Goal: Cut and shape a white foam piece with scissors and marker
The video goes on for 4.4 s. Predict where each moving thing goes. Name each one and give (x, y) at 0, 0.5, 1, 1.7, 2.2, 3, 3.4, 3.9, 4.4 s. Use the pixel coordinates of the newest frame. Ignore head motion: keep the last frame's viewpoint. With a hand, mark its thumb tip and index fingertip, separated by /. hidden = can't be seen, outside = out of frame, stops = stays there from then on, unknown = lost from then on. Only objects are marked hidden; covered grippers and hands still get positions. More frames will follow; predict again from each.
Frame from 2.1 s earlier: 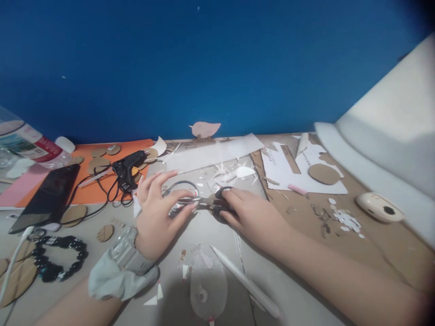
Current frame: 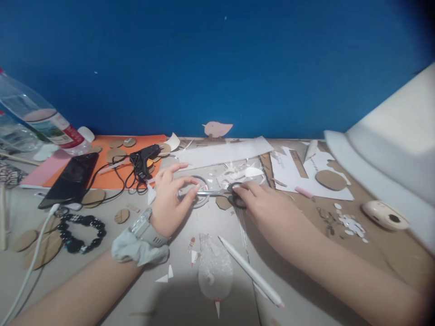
small red-and-white tape piece: (198, 187) (198, 186) (198, 186) (197, 170) (225, 241) (224, 236) (227, 240) (222, 233) (228, 235)
left hand: (195, 185)/(197, 184) (195, 186)/(197, 185) (196, 186)/(197, 185) (194, 177)/(196, 175) (227, 244)/(229, 248) (225, 236)/(225, 240) (223, 237)/(224, 240) (219, 232)/(222, 236) (214, 230)/(223, 232)
right hand: (259, 204)/(237, 195) outside/(217, 304) (230, 323)/(230, 317) (242, 266)/(230, 263) (228, 278)/(231, 272) (229, 260)/(232, 266) (233, 245)/(239, 256) (235, 235)/(237, 244) (236, 233)/(238, 248)

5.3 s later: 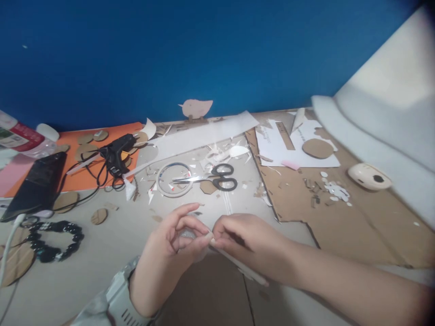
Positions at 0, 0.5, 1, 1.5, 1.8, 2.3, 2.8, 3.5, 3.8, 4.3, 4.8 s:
small red-and-white tape piece: (211, 238) (214, 240) (212, 234) (218, 212) (218, 214) (219, 216) (219, 216) (219, 218) (222, 217) (208, 228) (208, 224)
left hand: (211, 233)/(198, 206) (212, 234)/(199, 205) (212, 233)/(202, 208) (174, 214)/(208, 214) (169, 204)/(215, 217) (166, 206)/(211, 218) (167, 206)/(212, 219) (166, 206)/(211, 217) (170, 209)/(202, 211) (211, 243)/(213, 251) (207, 236)/(219, 223)
right hand: (213, 238)/(219, 245) (217, 227)/(222, 238) (216, 230)/(224, 242) (221, 209)/(225, 224) (223, 210)/(229, 227) (228, 208)/(234, 230) (225, 210)/(232, 229) (226, 213)/(232, 230) (225, 214)/(232, 230) (213, 228)/(215, 248) (213, 228)/(209, 237)

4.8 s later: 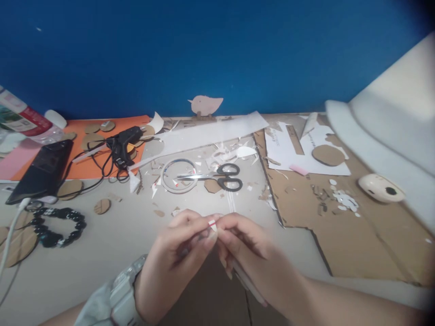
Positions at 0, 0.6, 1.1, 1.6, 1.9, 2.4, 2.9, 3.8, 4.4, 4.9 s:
left hand: (210, 234)/(223, 223) (203, 228)/(215, 230) (210, 234)/(217, 249) (210, 233)/(215, 247) (212, 232)/(219, 242) (212, 234)/(220, 241) (213, 235)/(219, 244) (211, 234)/(218, 244) (212, 236)/(220, 243) (206, 241)/(209, 250)
right hand: (216, 227)/(212, 236) (216, 232)/(198, 232) (220, 221)/(217, 222) (218, 225)/(215, 224) (217, 221)/(216, 223) (217, 223)/(219, 226) (219, 224)/(221, 229) (220, 223)/(222, 227) (218, 225)/(222, 231) (218, 230)/(225, 236)

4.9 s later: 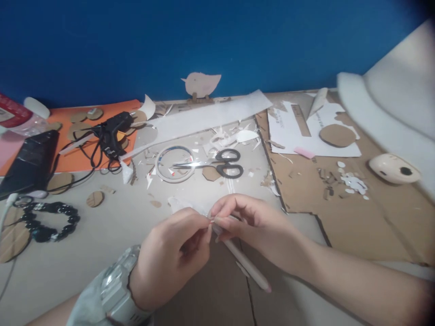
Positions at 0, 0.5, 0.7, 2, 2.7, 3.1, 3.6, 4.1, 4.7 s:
small red-and-white tape piece: (211, 220) (210, 219) (210, 218) (211, 221) (212, 218) (213, 221) (214, 221) (213, 220) (217, 227)
right hand: (217, 219)/(224, 225) (218, 217)/(222, 220) (219, 222)/(215, 222) (221, 225)/(213, 232) (223, 221)/(215, 229) (223, 213)/(219, 221) (222, 209)/(221, 217) (223, 216)/(217, 227) (232, 219)/(224, 233)

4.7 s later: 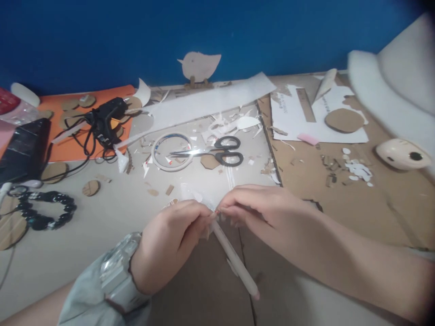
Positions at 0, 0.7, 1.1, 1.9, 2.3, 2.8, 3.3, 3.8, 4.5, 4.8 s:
small red-and-white tape piece: (215, 214) (217, 218) (219, 220) (219, 220) (220, 221) (221, 221) (222, 224) stops
left hand: (207, 213)/(208, 234) (212, 218)/(210, 244) (210, 218)/(211, 242) (214, 222)/(209, 242) (215, 222)/(208, 245) (213, 221)/(208, 243) (216, 225)/(212, 245) (218, 227)/(214, 244) (216, 231)/(214, 245) (215, 230)/(214, 243)
right hand: (231, 205)/(222, 219) (234, 211)/(224, 229) (232, 211)/(227, 229) (238, 215)/(234, 232) (236, 214)/(228, 231) (234, 212)/(224, 228) (240, 214)/(235, 229) (237, 218)/(230, 233) (237, 221)/(229, 236) (239, 221)/(229, 234)

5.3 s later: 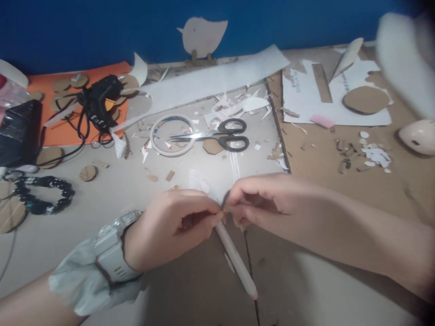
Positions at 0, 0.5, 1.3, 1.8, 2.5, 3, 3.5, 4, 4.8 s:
small red-and-white tape piece: (224, 211) (223, 209) (221, 201) (214, 191) (200, 162) (236, 144) (238, 160) (238, 162) (230, 146)
left hand: (218, 215)/(215, 229) (218, 212)/(215, 227) (217, 206)/(212, 225) (208, 196)/(211, 214) (203, 162)/(205, 177) (238, 154)/(240, 168) (232, 166)/(236, 183) (233, 166)/(235, 183) (230, 149)/(236, 158)
right hand: (237, 204)/(234, 218) (235, 205)/(231, 212) (228, 201)/(225, 204) (218, 192)/(219, 195) (240, 164)/(233, 168) (252, 151)/(238, 147) (246, 153)/(246, 153) (239, 162)/(243, 158) (252, 159)/(229, 143)

